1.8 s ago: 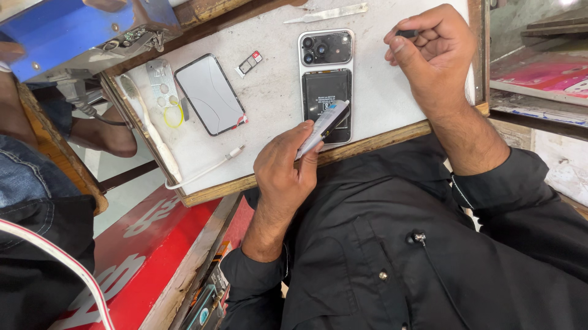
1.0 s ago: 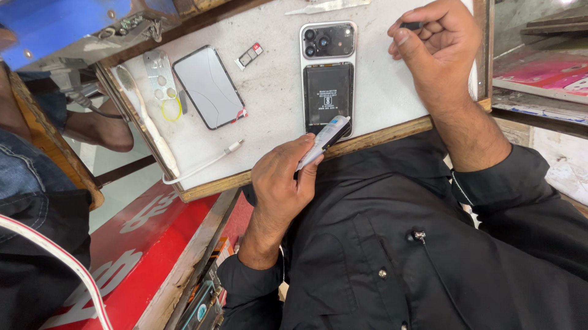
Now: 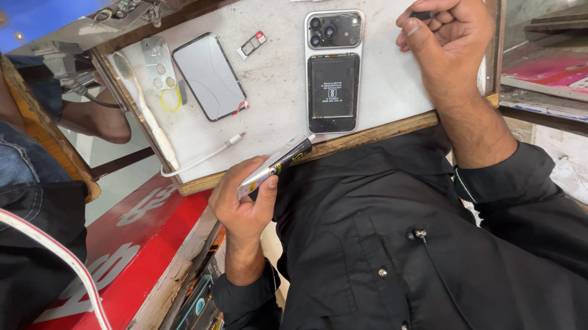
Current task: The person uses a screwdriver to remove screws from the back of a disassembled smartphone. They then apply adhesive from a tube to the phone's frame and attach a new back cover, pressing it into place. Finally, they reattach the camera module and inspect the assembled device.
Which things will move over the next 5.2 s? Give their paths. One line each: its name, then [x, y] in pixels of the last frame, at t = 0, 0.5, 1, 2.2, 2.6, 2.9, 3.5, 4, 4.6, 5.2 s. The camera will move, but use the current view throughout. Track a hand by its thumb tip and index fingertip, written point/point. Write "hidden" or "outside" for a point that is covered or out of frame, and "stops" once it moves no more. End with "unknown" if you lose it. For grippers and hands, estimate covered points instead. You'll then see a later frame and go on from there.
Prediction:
black and silver glue tube: [275, 167] [297, 158] [282, 158] [275, 153] [272, 147] [273, 137] [273, 123] [270, 111] [271, 92] outside
small black nozzle cap: [421, 16] [422, 15] [421, 15] [421, 16] [421, 16] [420, 17] [419, 17] [419, 18] [418, 20] outside
left hand: [276, 171]/[261, 159] [299, 162]/[287, 150] [282, 162]/[270, 152] [274, 155]/[260, 146] [272, 150]/[258, 140] [272, 143]/[258, 133] [272, 130]/[256, 120] [270, 120]/[253, 111] [269, 101]/[253, 93] [250, 0]/outside
right hand: [412, 20]/[420, 14] [410, 20]/[419, 14] [409, 21]/[417, 15] [413, 20]/[419, 17] [412, 22]/[420, 17] [411, 22]/[421, 17] [410, 24]/[419, 17] [410, 26]/[419, 18] [408, 27]/[418, 19] [405, 9]/outside

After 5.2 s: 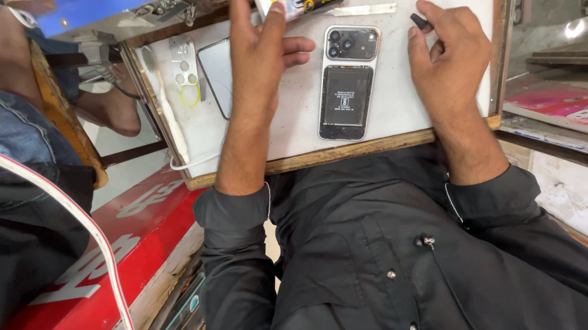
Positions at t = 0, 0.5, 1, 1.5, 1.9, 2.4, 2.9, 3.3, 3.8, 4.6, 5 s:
black and silver glue tube: [299, 5] [287, 7] stops
red and white phone back cover: [217, 75] [217, 75] [236, 75] [276, 127] [315, 133] [341, 120] [349, 127] [352, 130] [331, 114] [341, 105] [341, 104]
left hand: [273, 10]/outside [235, 103]/[197, 81] [253, 97]/[185, 58] [269, 131]/[255, 131] [308, 141]/[301, 136] [310, 133]/[299, 95] [332, 140]/[330, 129] [339, 136]/[337, 134] [319, 123]/[309, 99] [328, 116]/[311, 85] [323, 111]/[308, 80]
right hand: [416, 31]/[420, 6] [432, 29]/[433, 16] [434, 25]/[431, 20] [421, 61]/[411, 63] [352, 146]/[343, 143] [361, 113]/[360, 107] [349, 113]/[338, 90] [345, 116]/[334, 87] [410, 50]/[406, 43] [375, 82]/[379, 75] [361, 113]/[361, 90]

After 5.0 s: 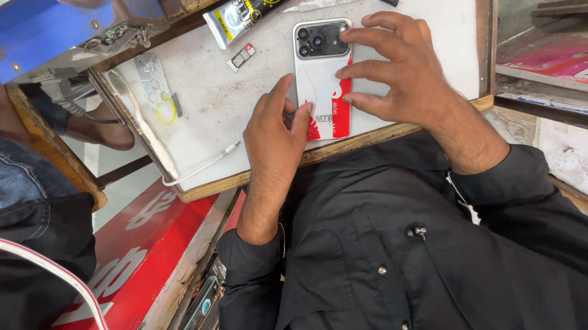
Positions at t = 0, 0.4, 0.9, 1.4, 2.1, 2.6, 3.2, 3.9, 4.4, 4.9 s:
left hand: [309, 106]/[289, 76] [307, 98]/[293, 74] [305, 83]/[295, 75] [313, 80]/[295, 72] [317, 89]/[297, 72] [315, 104]/[299, 72] [336, 129]/[296, 68] [312, 93]/[296, 72] [315, 81]/[296, 72] [314, 79]/[295, 71]
right hand: [349, 103]/[345, 79] [351, 111]/[342, 89] [351, 111]/[343, 90] [347, 104]/[346, 86] [348, 114]/[339, 82] [346, 125]/[333, 88] [354, 104]/[337, 89] [352, 108]/[345, 77] stops

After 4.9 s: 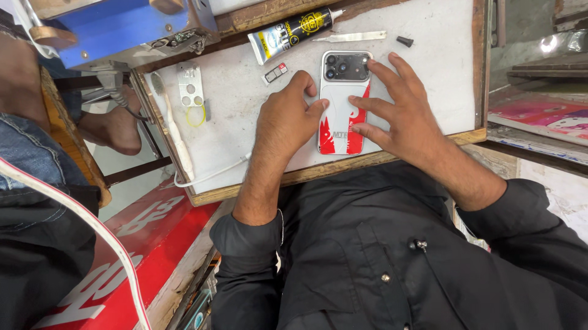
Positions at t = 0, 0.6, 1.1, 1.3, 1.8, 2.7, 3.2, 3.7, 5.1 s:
red and white phone back cover: [343, 119] [343, 119] [343, 119] [343, 119] [343, 119] [343, 119] [343, 119] [343, 119] [318, 132]
silver smartphone: [345, 103] [345, 103] [345, 103] [345, 103] [345, 103] [345, 103] [345, 103] [345, 103] [331, 116]
left hand: [326, 104]/[310, 95] [326, 104]/[311, 96] [329, 104]/[312, 93] [331, 119]/[324, 102] [326, 143]/[328, 118] [330, 137]/[322, 121] [340, 170]/[327, 142] [338, 161]/[325, 134] [301, 126]/[302, 110]
right hand: [356, 132]/[354, 102] [359, 130]/[353, 108] [350, 137]/[341, 113] [349, 140]/[342, 119] [368, 152]/[346, 132] [358, 155]/[346, 125] [375, 166]/[371, 135] [376, 157]/[369, 140] [381, 138]/[379, 120]

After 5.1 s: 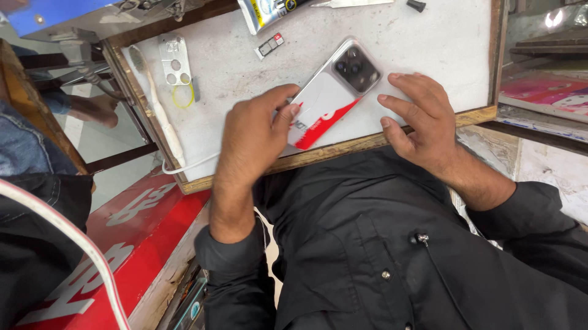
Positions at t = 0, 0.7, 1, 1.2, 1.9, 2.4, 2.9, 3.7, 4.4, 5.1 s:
red and white phone back cover: [318, 112] [302, 105] stops
silver smartphone: [331, 94] [314, 102] stops
silver camera cover plate: [175, 60] [175, 60] [157, 53] [164, 62] [282, 82] [346, 115] [349, 124] [351, 91] [350, 92] [346, 92]
left hand: [298, 106]/[298, 89] [200, 74]/[171, 58] [168, 70]/[151, 59] [163, 85]/[155, 72] [269, 98]/[269, 83] [326, 115]/[328, 103] [324, 114]/[323, 98] [342, 82]/[341, 67] [345, 92]/[338, 67] [341, 113]/[332, 80]
right hand: [383, 119]/[382, 99] [381, 120]/[375, 103] [379, 118]/[373, 103] [380, 118]/[374, 104] [383, 116]/[374, 102] [375, 114]/[368, 90] [377, 123]/[373, 125] [367, 108]/[368, 99] [363, 111]/[364, 101] [362, 114]/[363, 101]

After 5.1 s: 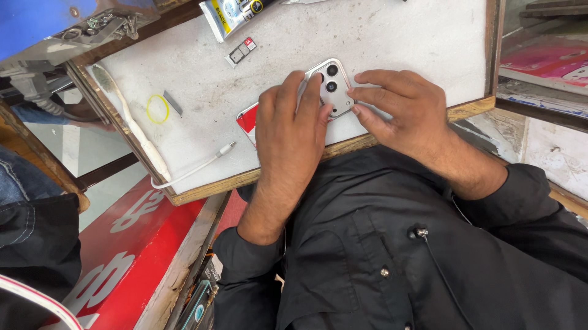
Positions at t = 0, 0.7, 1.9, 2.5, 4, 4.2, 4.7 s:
red and white phone back cover: [249, 123] [249, 123] [249, 123] [249, 123] [249, 123] [249, 123] [288, 80]
silver smartphone: [298, 105] [298, 105] [298, 105] [298, 105] [298, 105] [298, 105] [299, 84]
silver camera cover plate: [333, 89] [330, 89] [332, 86] [332, 86] [332, 86] [332, 86] [328, 63]
left hand: [331, 110]/[318, 76] [337, 130]/[329, 99] [335, 133]/[343, 107] [332, 132]/[341, 104] [308, 121]/[298, 92] [307, 128]/[295, 92] [300, 98]/[293, 75]
right hand: [354, 108]/[353, 95] [351, 106]/[345, 89] [350, 107]/[328, 88] [349, 99]/[337, 72] [355, 47]/[351, 44] [349, 57]/[345, 50] [356, 68]/[348, 40]

